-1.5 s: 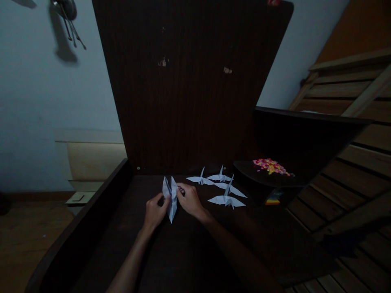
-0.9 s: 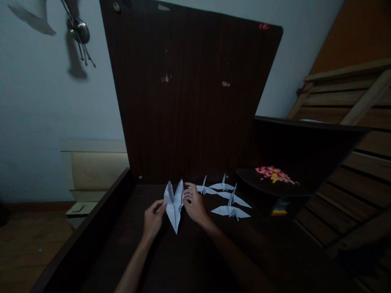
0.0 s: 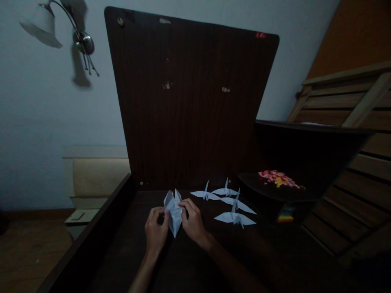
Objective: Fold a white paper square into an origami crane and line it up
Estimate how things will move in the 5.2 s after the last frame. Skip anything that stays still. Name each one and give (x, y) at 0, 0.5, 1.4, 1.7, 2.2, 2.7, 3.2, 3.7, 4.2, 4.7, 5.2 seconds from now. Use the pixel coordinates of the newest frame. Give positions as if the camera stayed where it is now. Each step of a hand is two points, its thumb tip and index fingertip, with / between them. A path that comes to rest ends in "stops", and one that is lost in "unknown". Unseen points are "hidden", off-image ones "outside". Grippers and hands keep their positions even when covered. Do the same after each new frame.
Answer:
white origami paper: (173, 212) (176, 212) (173, 211) (172, 220) (174, 215) (170, 206) (169, 193) (166, 197) (169, 192) (170, 195) (169, 196)
left hand: (168, 211)/(167, 214) (169, 214)/(171, 213) (160, 210)/(151, 199) (159, 211)/(161, 205) (152, 211)/(152, 205) (161, 216)/(167, 207) (160, 213)/(164, 205) (159, 212)/(162, 203) (162, 210)/(163, 198) (167, 198)/(165, 190) (163, 198)/(161, 196)
right hand: (184, 209)/(176, 207) (177, 209)/(180, 209) (186, 204)/(185, 206) (182, 209)/(180, 210) (192, 203)/(190, 205) (172, 204)/(177, 199) (176, 193)/(174, 192) (173, 194)/(175, 188) (178, 188)/(175, 186) (179, 194)/(173, 194) (173, 197)/(173, 193)

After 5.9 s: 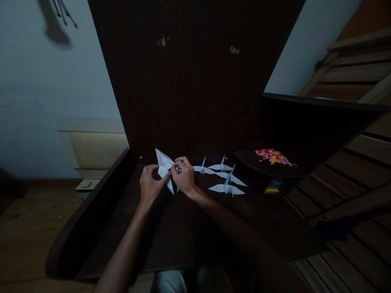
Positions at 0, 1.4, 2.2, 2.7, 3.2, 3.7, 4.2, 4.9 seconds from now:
white origami paper: (166, 167) (163, 172) (153, 190) (144, 185) (146, 181) stops
white paper crane: (227, 189) (227, 189) (227, 189) (227, 189) (227, 189) (226, 187) (210, 194) (197, 187)
left hand: (167, 173)/(161, 167) (146, 172)/(150, 176) (148, 210)/(152, 203) (160, 185)/(152, 175) (164, 182)/(153, 171) (165, 178)/(160, 168) (206, 189)/(201, 180) (180, 181)/(170, 177)
right hand: (174, 166)/(171, 168) (178, 156)/(178, 157) (176, 183)/(170, 184) (160, 198)/(161, 182) (229, 189)/(225, 181) (228, 191)/(226, 186) (210, 192)/(206, 194) (203, 188)/(202, 189)

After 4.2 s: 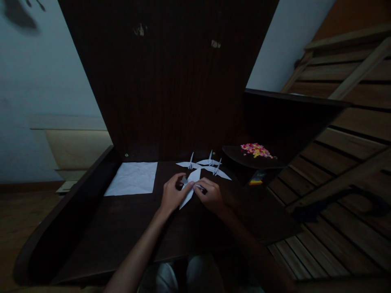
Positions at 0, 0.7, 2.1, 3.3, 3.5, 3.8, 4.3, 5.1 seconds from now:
white paper crane: (190, 186) (178, 181) (172, 183) (170, 182) (170, 181) (171, 183) (176, 188) (170, 183)
left hand: (191, 183)/(187, 175) (165, 177)/(156, 174) (168, 176)/(165, 171) (170, 181)/(170, 182) (170, 181)/(165, 180) (170, 184)/(165, 184) (175, 191)/(173, 181) (170, 184)/(167, 180)
right hand: (195, 186)/(192, 188) (188, 182)/(187, 183) (186, 184)/(190, 179) (175, 186)/(177, 184) (176, 185)/(176, 179) (176, 184)/(175, 178) (178, 184)/(179, 184) (180, 184)/(174, 181)

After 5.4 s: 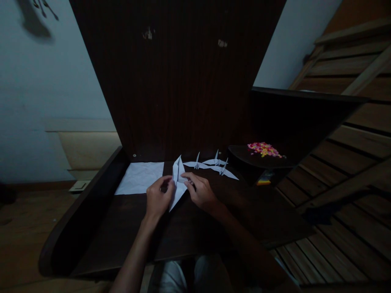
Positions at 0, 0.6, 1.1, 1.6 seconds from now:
left hand: (173, 182)/(173, 178) (170, 182)/(174, 182) (174, 182)/(170, 174) (165, 180)/(161, 170)
right hand: (187, 182)/(180, 179) (183, 180)/(184, 182) (185, 179)/(184, 183) (180, 185)/(177, 188)

